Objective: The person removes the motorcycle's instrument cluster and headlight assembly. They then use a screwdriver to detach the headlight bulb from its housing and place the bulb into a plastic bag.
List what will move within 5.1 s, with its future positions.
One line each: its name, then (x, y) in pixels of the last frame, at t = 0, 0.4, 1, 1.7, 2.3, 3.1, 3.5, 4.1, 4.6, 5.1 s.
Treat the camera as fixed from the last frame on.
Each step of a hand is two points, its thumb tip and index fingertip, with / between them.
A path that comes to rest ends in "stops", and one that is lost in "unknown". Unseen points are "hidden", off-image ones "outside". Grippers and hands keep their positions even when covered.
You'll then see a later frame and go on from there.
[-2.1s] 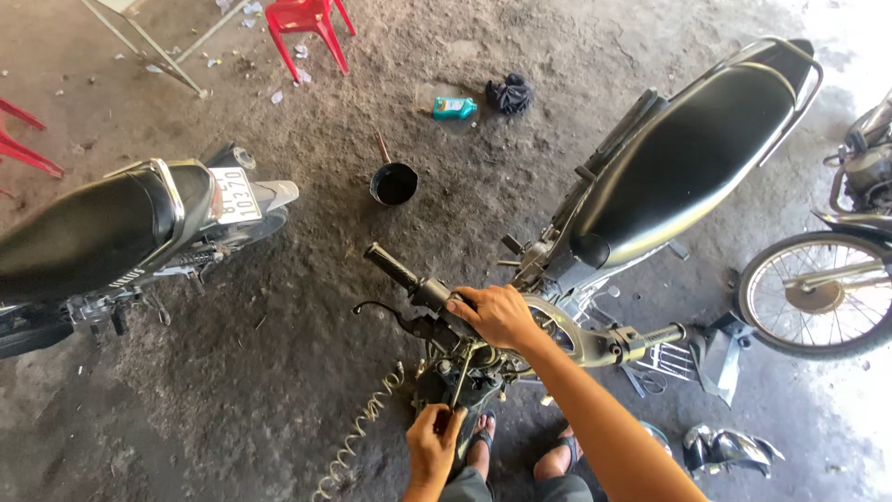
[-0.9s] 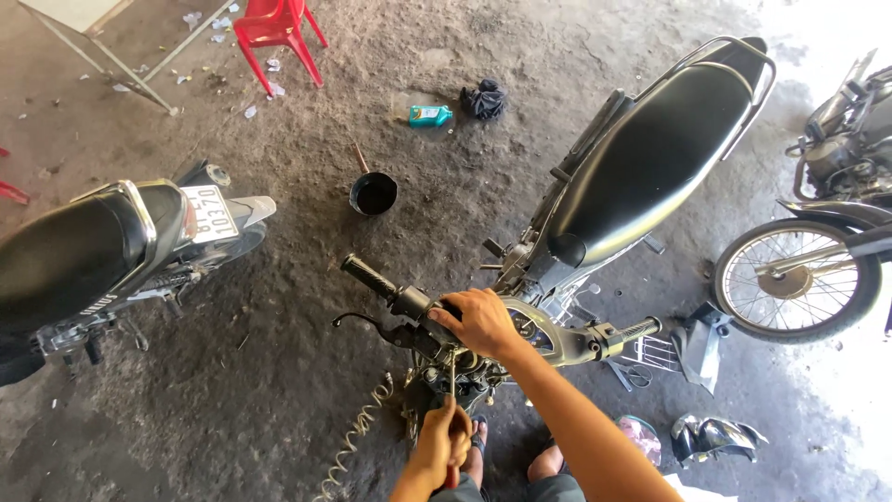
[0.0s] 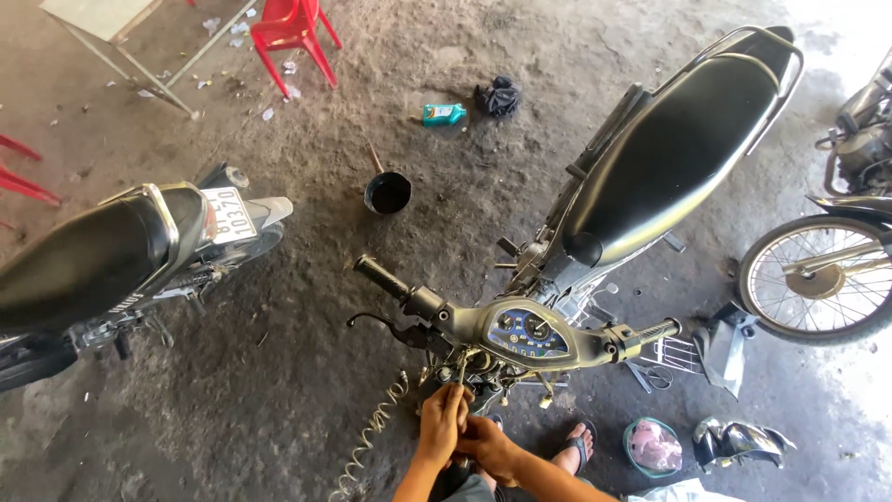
red-handled screwdriver: (457, 414) (456, 414) (449, 412) (451, 410) (453, 422) (541, 450) (594, 434) (604, 371) (601, 366) (608, 365)
left hand: (458, 387)/(469, 402) (461, 382)/(470, 390) (469, 377)/(468, 390) (469, 382)/(462, 393) (466, 367)/(455, 360) (531, 457)/(535, 432) (452, 342)/(450, 308) (436, 370)/(440, 320) (440, 362)/(448, 322) (451, 350)/(460, 303)
right hand: (447, 447)/(444, 438) (448, 444)/(451, 438) (442, 437)/(445, 424) (442, 439)/(444, 423) (447, 433)/(445, 421) (533, 425)/(512, 443) (594, 411)/(586, 417) (578, 377)/(571, 323) (583, 380)/(579, 349) (578, 375)/(569, 338)

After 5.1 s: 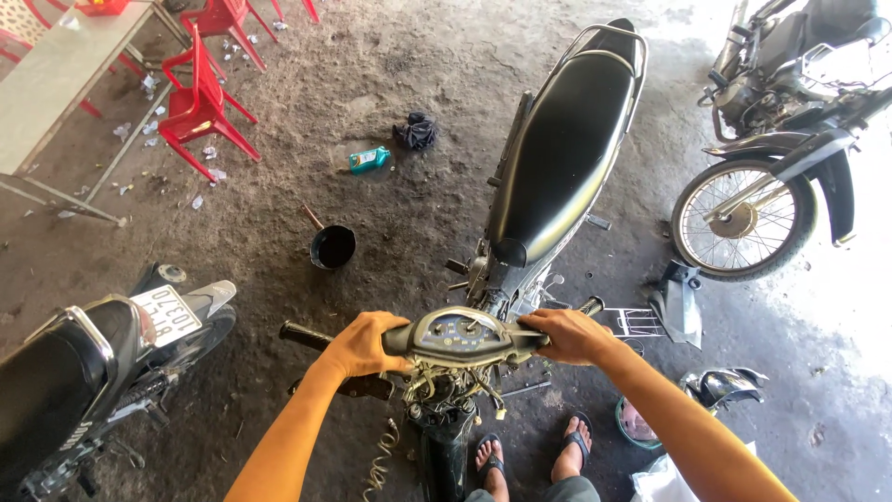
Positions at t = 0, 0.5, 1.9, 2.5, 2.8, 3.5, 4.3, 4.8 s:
red-handled screwdriver: (557, 336) (552, 323) (540, 302) (543, 291) stops
instrument cluster with grey housing: (460, 336) (457, 326) (452, 312) (460, 303) (460, 303) (459, 307) (462, 302) (456, 306)
wire bundle with connectors: (449, 383) (449, 383) (456, 356) (471, 343) (467, 347) (469, 347) (473, 341) (464, 348)
left hand: (410, 368)/(408, 322) (414, 358)/(407, 307) (470, 337)/(471, 335) (461, 319)/(468, 316) (458, 325)/(466, 322) (463, 327)/(472, 323) (464, 323)/(476, 320) (457, 327)/(469, 322)
right hand: (535, 354)/(518, 323) (526, 333)/(513, 304) (536, 311)/(518, 297) (539, 305)/(524, 291) (535, 295)/(521, 287) stops

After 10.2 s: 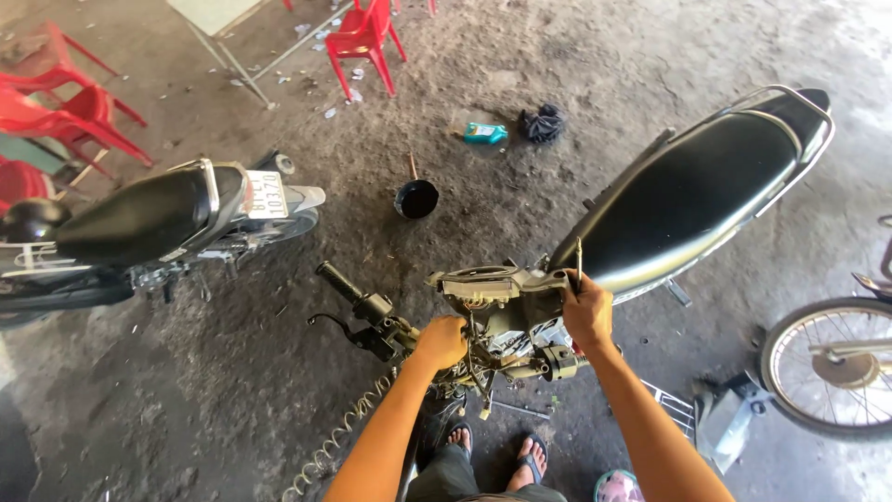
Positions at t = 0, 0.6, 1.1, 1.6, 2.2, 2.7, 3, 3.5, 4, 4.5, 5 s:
red-handled screwdriver: (580, 293) (564, 297) (583, 293) (600, 289) (504, 322) (497, 320) (499, 317) (495, 318) (502, 327) (508, 329) (514, 329)
instrument cluster with grey housing: (496, 293) (487, 299) (499, 298) (516, 307) (510, 297) stops
wire bundle with connectors: (468, 346) (458, 352) (471, 340) (486, 352) (487, 349) (486, 342) (484, 343) (485, 346) (493, 356) stops
left hand: (460, 337)/(461, 327) (455, 366)/(450, 338) (466, 353)/(457, 332) (474, 346)/(469, 347) (483, 349)/(477, 339) (494, 351)/(476, 335) (487, 344)/(473, 341) (491, 348)/(480, 341) (502, 351)/(488, 348) stops
right hand: (563, 280)/(559, 272) (546, 278)/(545, 279) (560, 286)/(560, 275) (578, 307)/(570, 273) (490, 339)/(483, 336) (496, 340)/(486, 331) (491, 338)/(480, 329) (492, 343)/(487, 334) (495, 348)/(506, 337) (495, 351)/(499, 355) (499, 346)/(489, 347)

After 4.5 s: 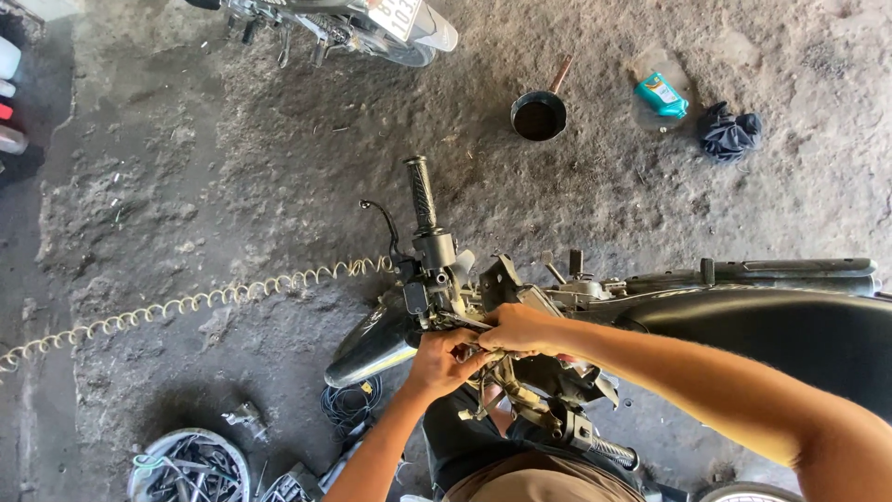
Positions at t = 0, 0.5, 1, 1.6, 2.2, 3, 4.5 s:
left hand: (488, 356)/(481, 340) (492, 351)/(481, 339) (486, 354)/(480, 342) (492, 355)/(483, 345) (490, 355)/(479, 344) (477, 356)/(465, 343) (470, 363)/(461, 356)
right hand: (484, 344)/(485, 348) (491, 339)/(482, 329) (489, 341)/(481, 335) (493, 343)/(483, 329) (493, 344)/(496, 340) (484, 347)/(478, 344) (477, 355)/(472, 352)

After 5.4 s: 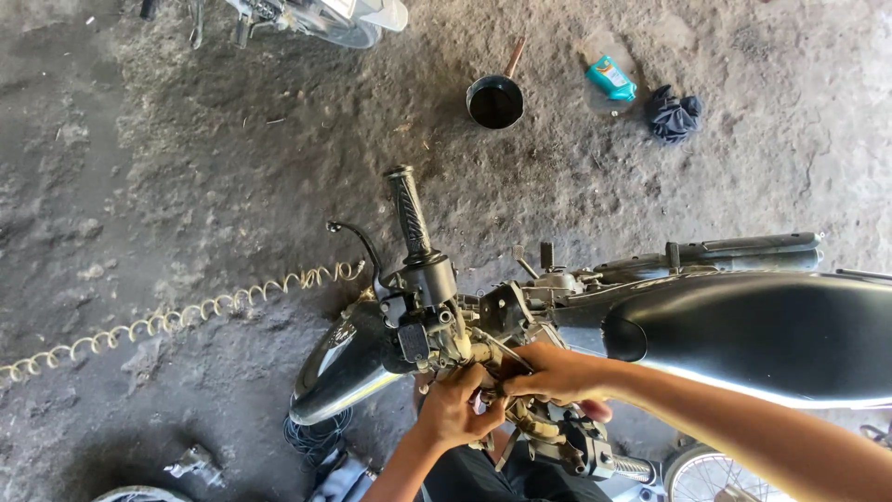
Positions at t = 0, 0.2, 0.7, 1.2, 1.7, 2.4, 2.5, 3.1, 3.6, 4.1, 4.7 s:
wire bundle with connectors: (492, 388) (492, 386) (494, 381) (497, 372) (500, 371) (497, 373) (496, 372) (498, 375) (502, 385) (495, 385) (498, 392)
left hand: (499, 398)/(490, 387) (495, 394)/(487, 385) (479, 401)/(481, 384) (488, 390)/(486, 357) (494, 384)/(502, 360) (498, 384)/(497, 364) (499, 385)/(499, 363) (494, 387)/(488, 378) (505, 398)/(505, 376) (501, 398)/(491, 379) (498, 406)/(498, 382)
right hand: (509, 390)/(505, 386) (507, 387)/(500, 380) (514, 377)/(504, 365) (513, 370)/(514, 353) (506, 376)/(507, 359) (503, 373)/(500, 368) (500, 372)/(496, 370) (506, 383)/(496, 385) (510, 388)/(503, 376) (504, 389)/(492, 380) (510, 390)/(504, 389)

